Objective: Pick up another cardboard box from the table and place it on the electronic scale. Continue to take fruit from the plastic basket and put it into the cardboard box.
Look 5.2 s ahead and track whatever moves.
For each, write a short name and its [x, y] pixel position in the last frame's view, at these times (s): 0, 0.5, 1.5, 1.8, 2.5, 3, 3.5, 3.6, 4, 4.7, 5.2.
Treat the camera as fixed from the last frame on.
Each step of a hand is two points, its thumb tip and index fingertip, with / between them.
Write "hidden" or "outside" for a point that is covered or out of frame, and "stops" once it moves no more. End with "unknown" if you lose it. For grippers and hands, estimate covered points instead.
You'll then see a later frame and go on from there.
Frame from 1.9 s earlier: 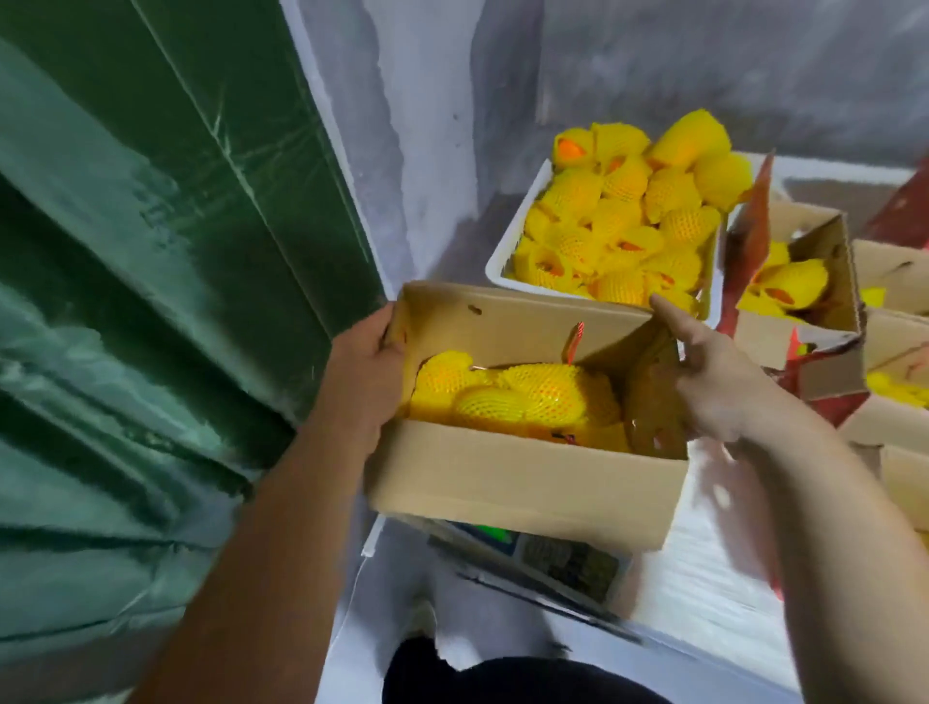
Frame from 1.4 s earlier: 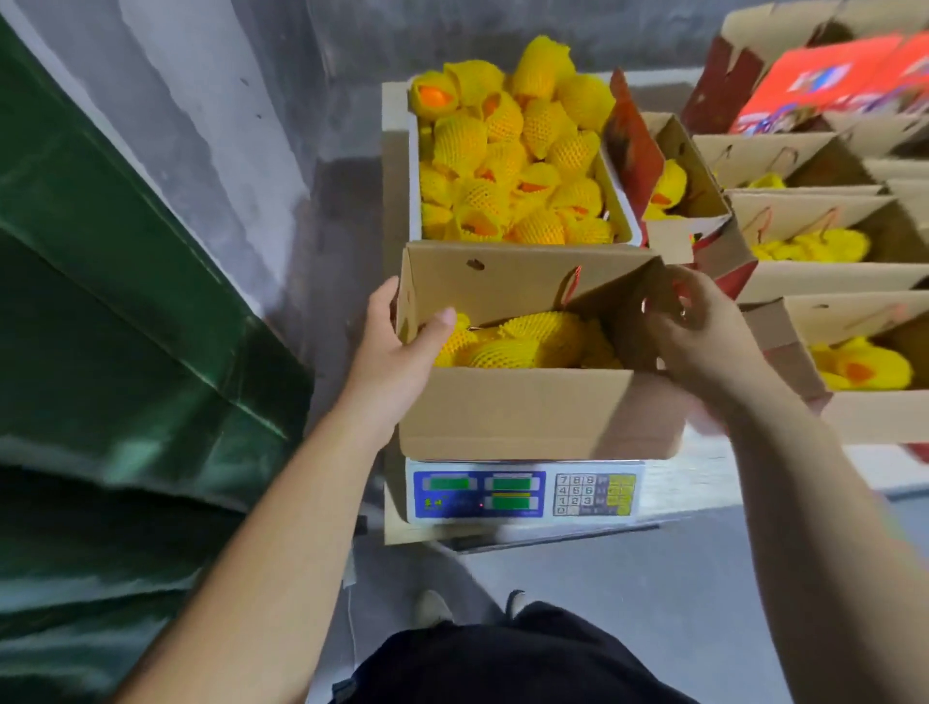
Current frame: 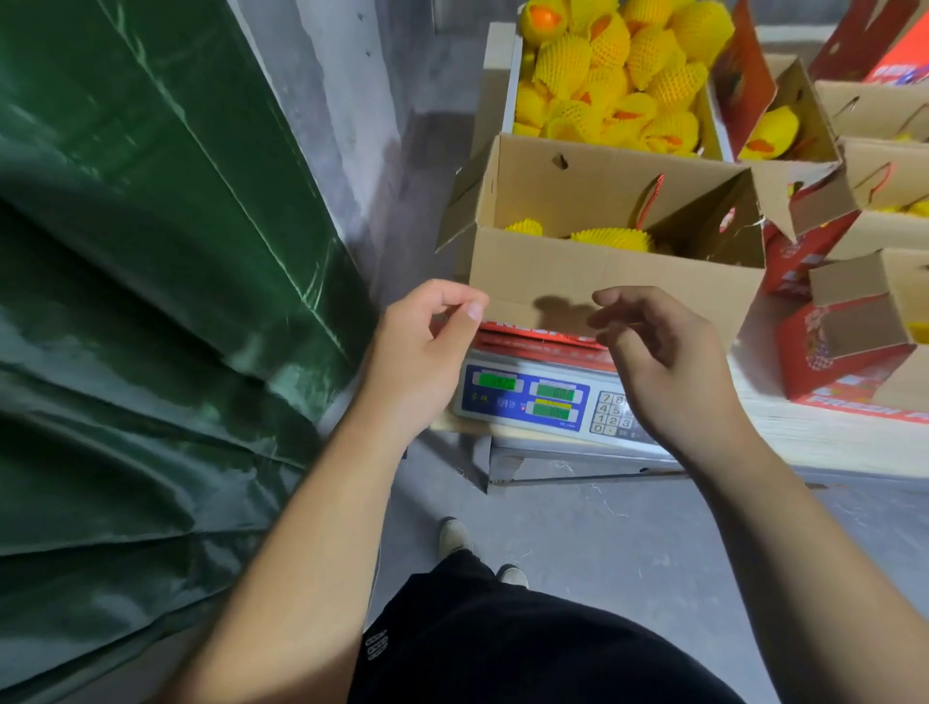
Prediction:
fruit in yellow foam net: hidden hidden [548, 151] [570, 98] [597, 40] [605, 40] [612, 90] [443, 186] stops
fruit in yellow foam net: hidden hidden hidden [670, 169] [668, 151] [711, 77] [747, 77] [734, 103] [618, 222] [533, 259] [532, 270]
fruit in yellow foam net: hidden hidden hidden hidden [686, 105] [723, 11] outside [683, 15] [549, 163] [457, 247] [444, 229]
left hand: [469, 306]/[486, 301] [558, 139]/[578, 133] [568, 178]/[554, 142] [610, 104]/[572, 87] [548, 51]/[574, 62] [527, 69]/[574, 63] [603, 153]/[570, 158] [600, 166]/[566, 169] [573, 129]/[572, 140] [466, 201]/[468, 209] [452, 192]/[456, 209]
right hand: [623, 331]/[595, 300] [640, 178]/[620, 147] [638, 183]/[660, 106] [640, 181]/[647, 132] [653, 157]/[653, 101] [701, 38]/[712, 8] [756, 23]/[708, 7] [741, 49]/[696, 32] [617, 163]/[556, 176] [536, 170]/[476, 198] [530, 190]/[482, 208]

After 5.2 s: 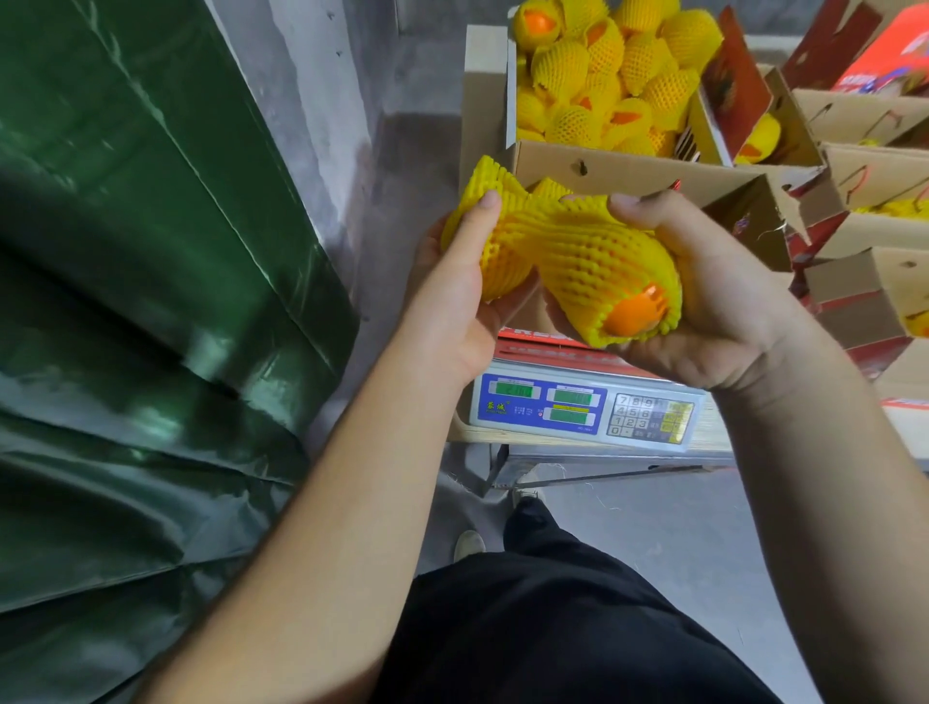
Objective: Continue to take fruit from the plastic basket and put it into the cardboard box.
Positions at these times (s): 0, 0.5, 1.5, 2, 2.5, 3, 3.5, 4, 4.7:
fruit in yellow foam net: [613, 283] [615, 258] hidden hidden hidden hidden hidden hidden [679, 254]
fruit in yellow foam net: [493, 240] [479, 228] [565, 220] [572, 212] [653, 140] [604, 219] stops
left hand: [500, 200]/[492, 217] [472, 196]/[462, 207] [552, 216]/[545, 177] [523, 231]/[515, 194] [512, 223]/[514, 197] [501, 235]/[512, 208] [524, 239]/[530, 213] [566, 174]/[573, 156] [605, 96]/[594, 71]
right hand: [607, 200]/[558, 220] [637, 198]/[551, 208] [563, 234]/[568, 173] [573, 202]/[555, 182] [644, 125]/[677, 84] [564, 250]/[568, 197] [557, 251]/[538, 221] [592, 187]/[579, 154] [654, 120]/[652, 97]

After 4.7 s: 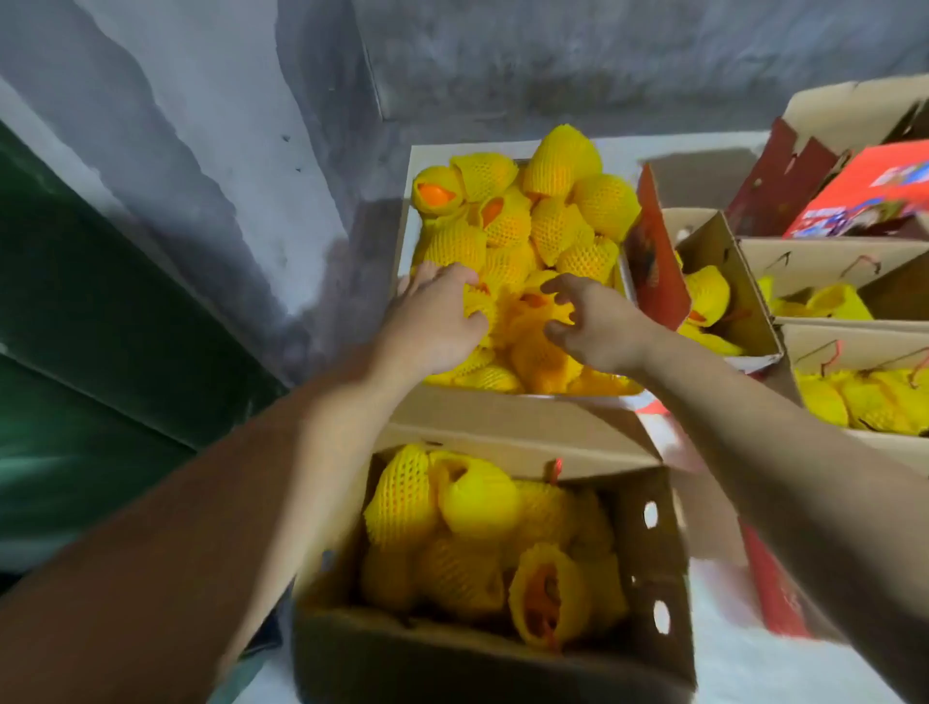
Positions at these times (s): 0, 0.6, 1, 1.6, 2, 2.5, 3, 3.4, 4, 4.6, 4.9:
fruit in yellow foam net: [453, 250] [457, 255] [458, 269] [438, 285] [361, 491] [421, 532] stops
fruit in yellow foam net: [607, 205] [601, 199] [594, 230] [601, 240] [566, 426] [508, 539] [383, 598] [392, 598] [421, 580] [601, 487] [588, 517]
left hand: [480, 316]/[472, 278] [486, 281]/[450, 243] [488, 292]/[456, 226] [474, 303]/[413, 242] [310, 501]/[324, 447] outside/[368, 583] outside/[251, 677] outside outside outside outside
right hand: [548, 332]/[549, 296] [544, 213]/[588, 153] [548, 263]/[574, 204] [579, 258]/[598, 217] [548, 395]/[533, 388] [438, 591]/[444, 553] [261, 689]/outside outside/[298, 668] outside/[298, 679] [428, 693]/[574, 524] [389, 695]/[429, 587]

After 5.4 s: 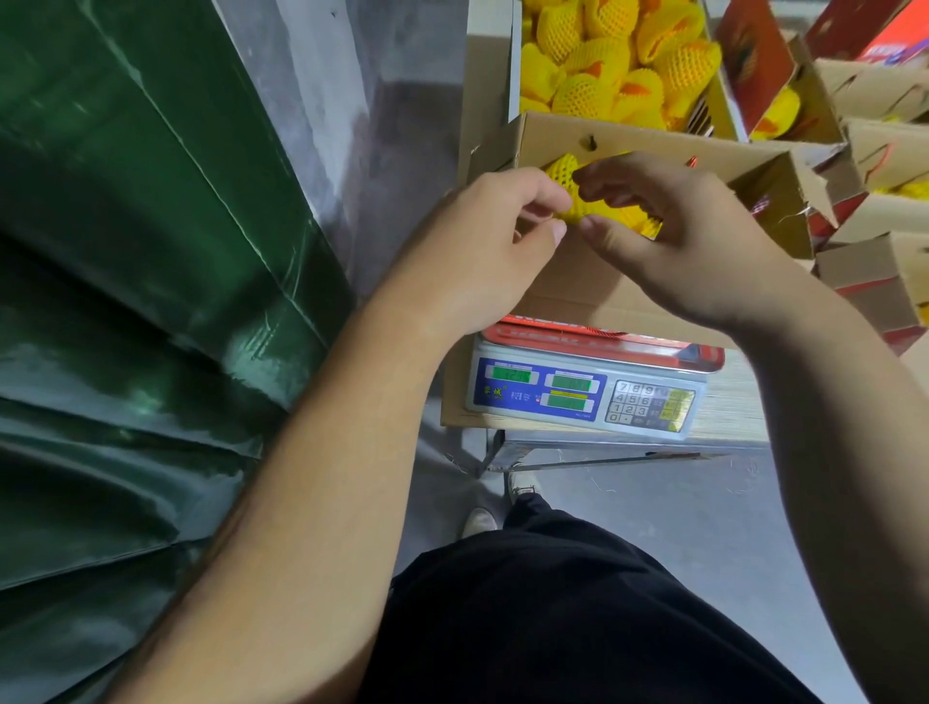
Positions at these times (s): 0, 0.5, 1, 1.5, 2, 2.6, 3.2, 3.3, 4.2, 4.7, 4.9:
fruit in yellow foam net: [611, 15] [611, 15] [611, 15] [611, 11] [607, 17] outside [667, 224] stops
fruit in yellow foam net: [669, 29] [669, 29] [669, 29] [658, 30] [662, 28] [719, 42] [757, 139] [724, 144] [584, 176] [717, 19] outside
left hand: [556, 215]/[570, 198] [626, 129]/[637, 112] [684, 20]/[680, 27] [635, 20]/outside [642, 25]/outside outside [696, 147]/[674, 78] [719, 166]/[703, 99] [573, 219]/[554, 131] [506, 213]/[511, 159] [505, 221]/[515, 176]
right hand: [584, 222]/[584, 182] [638, 145]/[622, 123] [698, 22]/outside [643, 59]/[656, 15] [642, 42]/outside outside [822, 53]/[802, 50] [775, 69]/[762, 65] [590, 141]/[550, 152] outside outside

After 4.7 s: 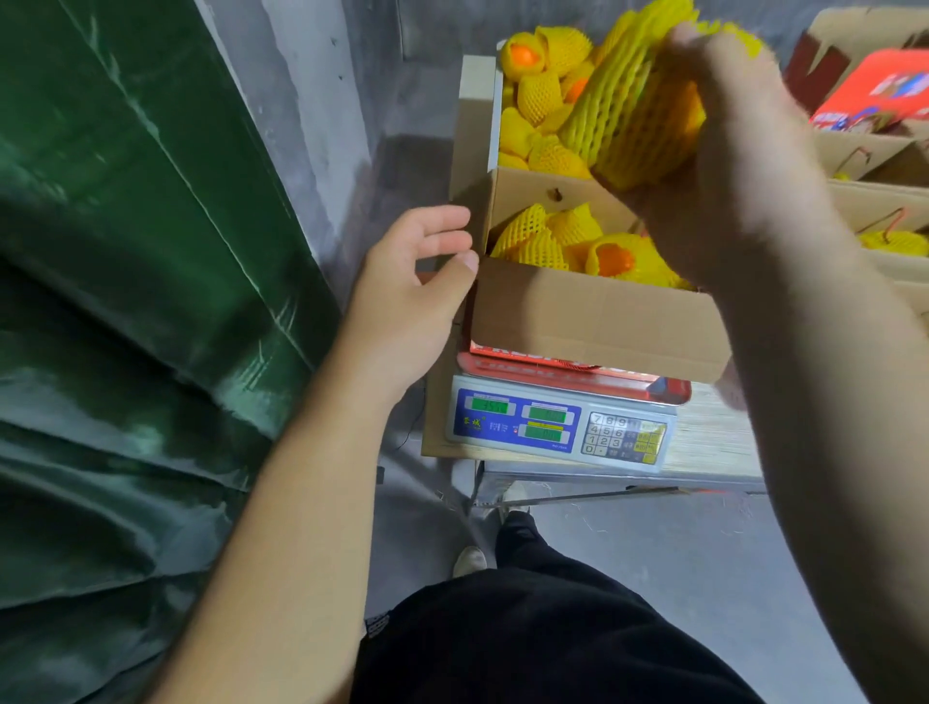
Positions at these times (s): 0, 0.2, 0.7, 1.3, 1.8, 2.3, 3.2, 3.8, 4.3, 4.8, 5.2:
fruit in yellow foam net: [642, 99] [634, 78] [529, 206] stops
fruit in yellow foam net: hidden hidden hidden hidden hidden hidden [647, 141] [668, 76] [651, 132] [664, 233] [664, 233]
left hand: [466, 254]/[468, 209] [466, 261]/[476, 222] [487, 231]/[493, 211] [496, 234]/[491, 237] [537, 196]/[542, 197] [597, 124]/[605, 116] [608, 157]/[612, 116] [666, 116]/[675, 37] [689, 174]/[637, 76] [558, 246]/[567, 227] [543, 278]/[542, 280]
right hand: [665, 46]/[658, 51] [601, 80]/[655, 42] [491, 240]/[493, 203] [508, 240]/[512, 229] [548, 205]/[539, 190] [621, 132]/[601, 109] [645, 155]/[662, 125] [662, 71]/[661, 67] [681, 68]/[688, 86] [647, 237]/[638, 207] [568, 291]/[554, 257]

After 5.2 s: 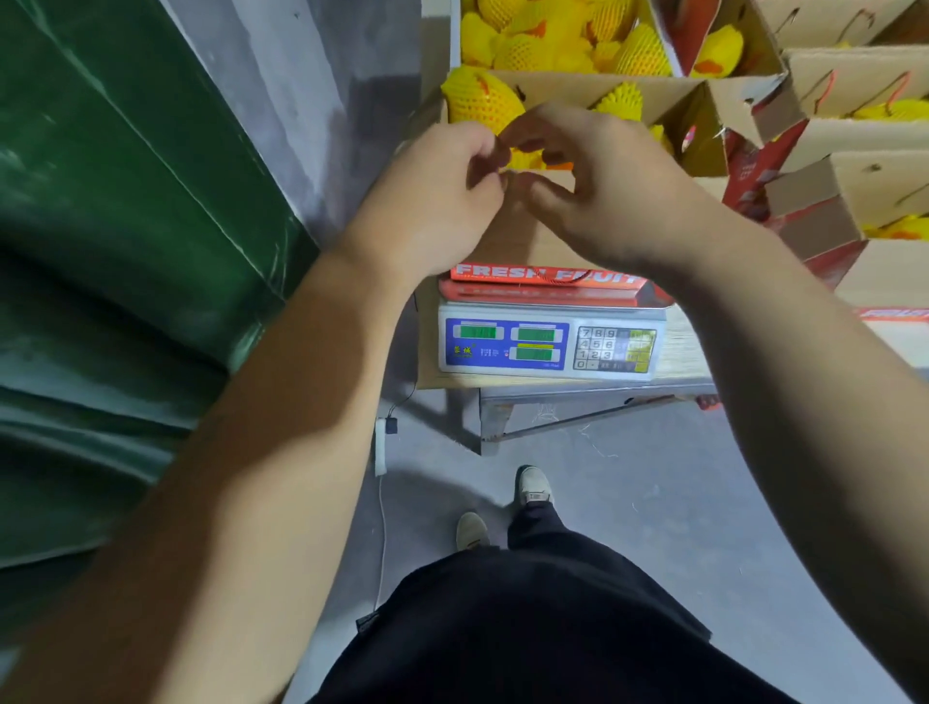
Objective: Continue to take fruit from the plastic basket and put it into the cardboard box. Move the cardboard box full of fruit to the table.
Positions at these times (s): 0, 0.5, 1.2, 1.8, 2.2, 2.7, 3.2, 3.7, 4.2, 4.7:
open cardboard fruit box: [573, 181] [573, 181] [558, 195] [582, 206] [762, 241] outside outside outside outside outside
left hand: [496, 168]/[498, 174] [508, 161]/[517, 160] [480, 148]/[464, 71] [476, 129]/[514, 67] [670, 123]/outside outside outside outside outside outside
right hand: [521, 176]/[505, 144] [528, 169]/[514, 138] [695, 152]/[691, 119] [765, 183]/[739, 127] outside outside outside outside outside outside

